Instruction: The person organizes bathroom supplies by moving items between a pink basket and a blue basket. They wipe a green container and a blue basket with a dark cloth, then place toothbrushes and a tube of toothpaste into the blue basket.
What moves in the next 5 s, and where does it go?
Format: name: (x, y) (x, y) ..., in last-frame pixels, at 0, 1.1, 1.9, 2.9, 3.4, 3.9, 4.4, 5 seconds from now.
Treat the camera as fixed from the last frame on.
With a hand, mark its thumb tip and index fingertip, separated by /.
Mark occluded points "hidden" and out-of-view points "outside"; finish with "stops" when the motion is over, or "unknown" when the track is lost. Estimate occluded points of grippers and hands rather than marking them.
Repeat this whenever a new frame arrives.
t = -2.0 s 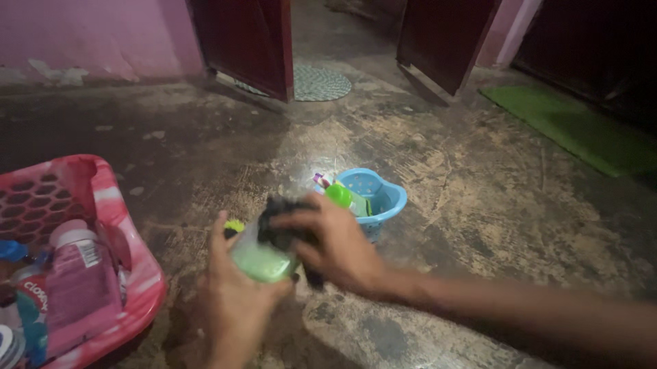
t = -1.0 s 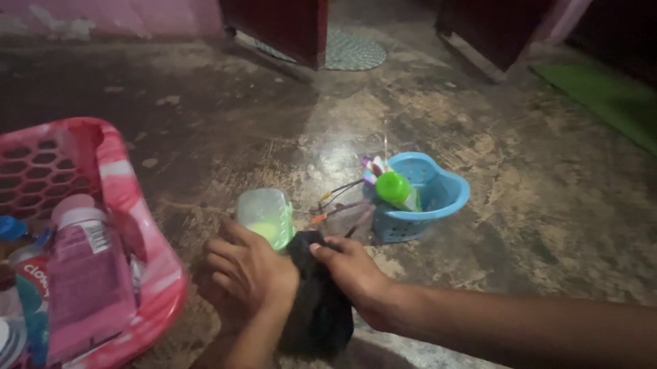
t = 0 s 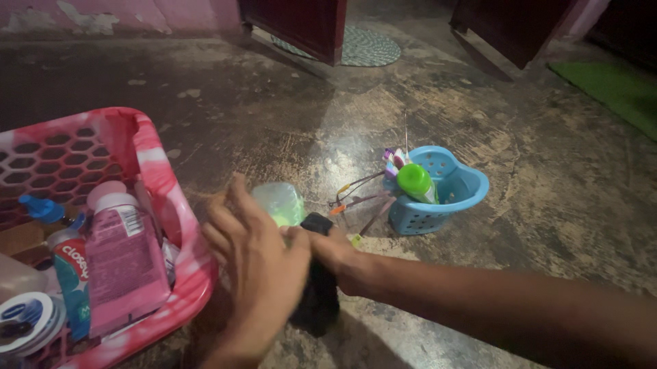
translucent green soap box: (278, 203) (278, 203) (278, 203) (278, 203) (250, 210) (263, 218) (272, 224) (297, 195)
black cloth: (316, 282) (464, 330) (469, 355) stops
small blue basket: (435, 190) (435, 190) (430, 191) (375, 314) (391, 325) stops
yellow-green scrub brush: (296, 242) (296, 242) (296, 242) (296, 242) (296, 242) (271, 239) (275, 238) (281, 216)
left hand: (299, 231)/(234, 176) (398, 265)/(374, 204) (410, 254)/(396, 195) outside/(164, 305) (163, 362)/(142, 319) (167, 342)/(145, 314) (168, 351)/(143, 317) (230, 202)/(208, 159)
right hand: (289, 229)/(320, 241) (455, 312)/(440, 299) (451, 212)/(453, 212) outside (243, 231)/(254, 169) (225, 244)/(218, 183) (225, 207)/(251, 166) (235, 206)/(239, 165)

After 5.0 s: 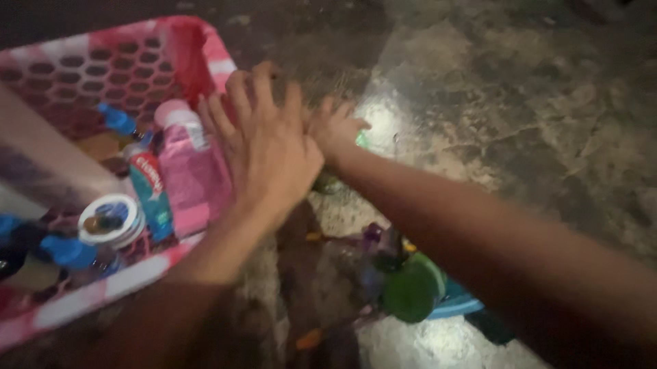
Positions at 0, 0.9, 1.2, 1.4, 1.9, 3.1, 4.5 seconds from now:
translucent green soap box: (359, 139) (404, 128) (381, 156) (381, 156) (408, 173) stops
small blue basket: (447, 292) (447, 292) (447, 292) (447, 292) (447, 292) (447, 292) (403, 263)
large pink basket: (108, 174) (108, 174) (108, 174) (108, 174) (73, 189) (172, 142) (201, 128)
yellow-green scrub brush: (340, 160) (352, 125) (356, 122) (348, 121) (382, 139) hidden hidden
left hand: (307, 134)/(291, 86) (292, 149)/(289, 104) (298, 157)/(293, 113) (302, 174)/(297, 98) (123, 352)/(134, 287) (172, 256)/(195, 221) (395, 340)/(366, 235)
right hand: (296, 144)/(301, 102) (347, 122)/(354, 102) (350, 133)/(353, 97) (341, 145)/(348, 91) (219, 327)/(187, 262) (284, 229)/(291, 205) (470, 268)/(457, 212)

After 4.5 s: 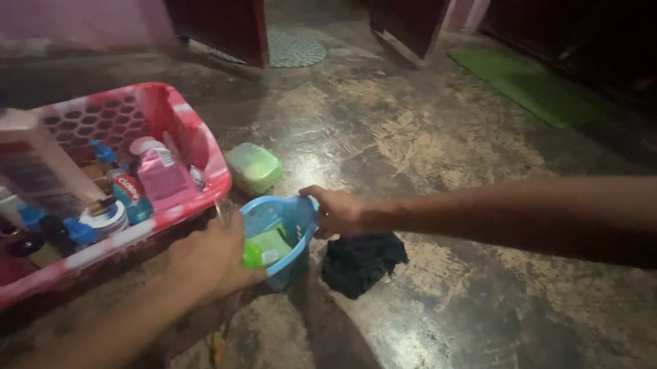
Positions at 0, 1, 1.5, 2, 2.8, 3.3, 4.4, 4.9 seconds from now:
black cloth: (362, 261) (362, 261) (347, 292) (345, 266) (364, 266) stops
small blue basket: (277, 238) (277, 241) (276, 235) (280, 237) (281, 258) stops
green tube: (264, 249) (264, 249) (267, 248) (268, 248) (318, 332) (305, 352) (292, 360) (292, 360)
left hand: (263, 275)/(233, 217) (219, 302)/(226, 256) (249, 288)/(259, 235) (251, 280)/(259, 237) (258, 300)/(268, 307) outside/(259, 356) (208, 304)/(230, 250) (201, 286)/(238, 264)
right hand: (315, 224)/(305, 194) (351, 275)/(305, 262) (351, 296)/(324, 278) (369, 283)/(341, 273) outside outside/(328, 331) outside/(316, 350) outside/(316, 352)

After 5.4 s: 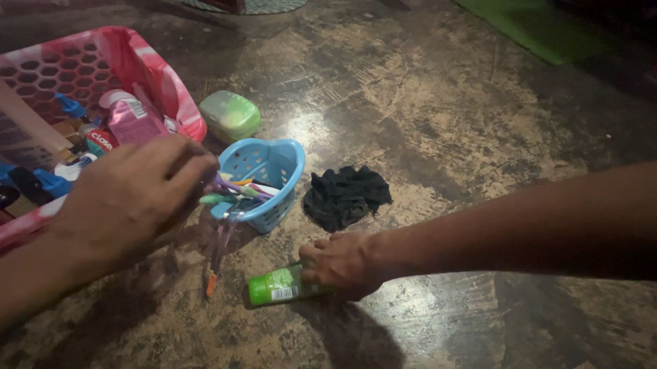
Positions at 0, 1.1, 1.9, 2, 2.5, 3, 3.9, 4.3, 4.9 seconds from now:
green and purple toothbrush: (234, 189) (276, 324) (293, 331) (294, 327) (304, 331) (302, 329) stops
mint green toothbrush: (216, 199) (216, 199) (216, 199) (216, 199) hidden hidden (225, 201) (213, 194) (301, 223)
left hand: (194, 189)/(213, 160) (274, 268)/(253, 267) (264, 251)/(256, 243) (250, 238)/(244, 225) (212, 224)/(206, 198) (182, 222)/(216, 198) (173, 211)/(204, 182) (170, 214)/(184, 165) (253, 229)/(260, 191)
right hand: (337, 295)/(300, 272) (336, 310)/(312, 299) (334, 308)/(309, 291) (335, 307)/(302, 292) (335, 302)/(325, 285) (331, 300)/(327, 280) (337, 279)/(325, 278) (342, 281)/(334, 277) (314, 280)/(294, 250)

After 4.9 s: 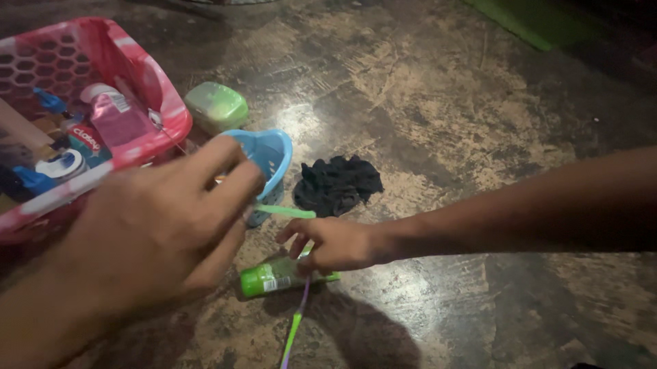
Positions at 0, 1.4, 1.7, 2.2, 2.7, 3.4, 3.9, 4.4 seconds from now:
green tube: (281, 276) (293, 270) (296, 269) (295, 271) (273, 278) stops
mint green toothbrush: (282, 211) (323, 276) (326, 276) (329, 281) (335, 286) stops
orange-tipped metal tongue cleaner: (230, 222) (230, 222) (230, 222) (230, 222) (230, 222) (230, 222) (229, 256) (227, 253)
green-tipped metal tongue cleaner: hidden hidden hidden hidden hidden hidden (221, 273) (235, 260)
left hand: (238, 220)/(244, 182) (268, 271)/(271, 256) (278, 284)/(281, 277) (276, 284)/(279, 279) (237, 259)/(240, 245) (231, 253)/(221, 243) (227, 226)/(230, 227) (230, 215)/(243, 211)
right hand: (305, 271)/(285, 242) (342, 297)/(345, 287) (337, 296)/(345, 285) (331, 290)/(333, 287) (329, 277)/(329, 272) (320, 278)/(321, 275) (322, 286)/(311, 283) (319, 292)/(308, 290)

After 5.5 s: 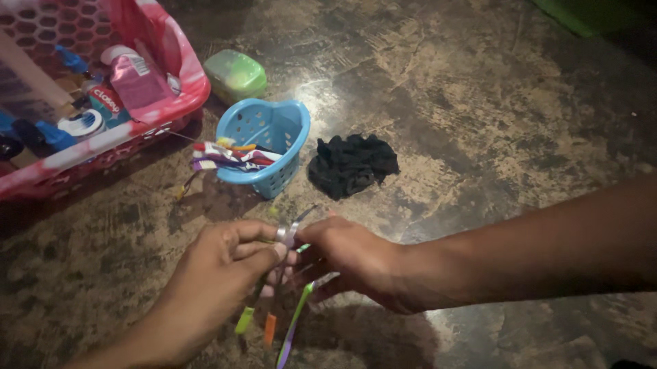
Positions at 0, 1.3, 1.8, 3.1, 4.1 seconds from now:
orange-tipped metal tongue cleaner: (277, 282) (243, 305) (247, 282) (299, 267) (299, 267)
green-tipped metal tongue cleaner: (259, 287) (209, 194) (208, 215) (244, 246) (276, 223)
left hand: (282, 252)/(292, 248) (215, 205)/(228, 196) (217, 206)/(230, 198) (256, 217)/(278, 218) (259, 285)/(249, 248)
right hand: (298, 239)/(288, 264) (326, 273)/(340, 258) (318, 264)/(321, 253) (308, 225)/(313, 233) (333, 233)/(328, 225)

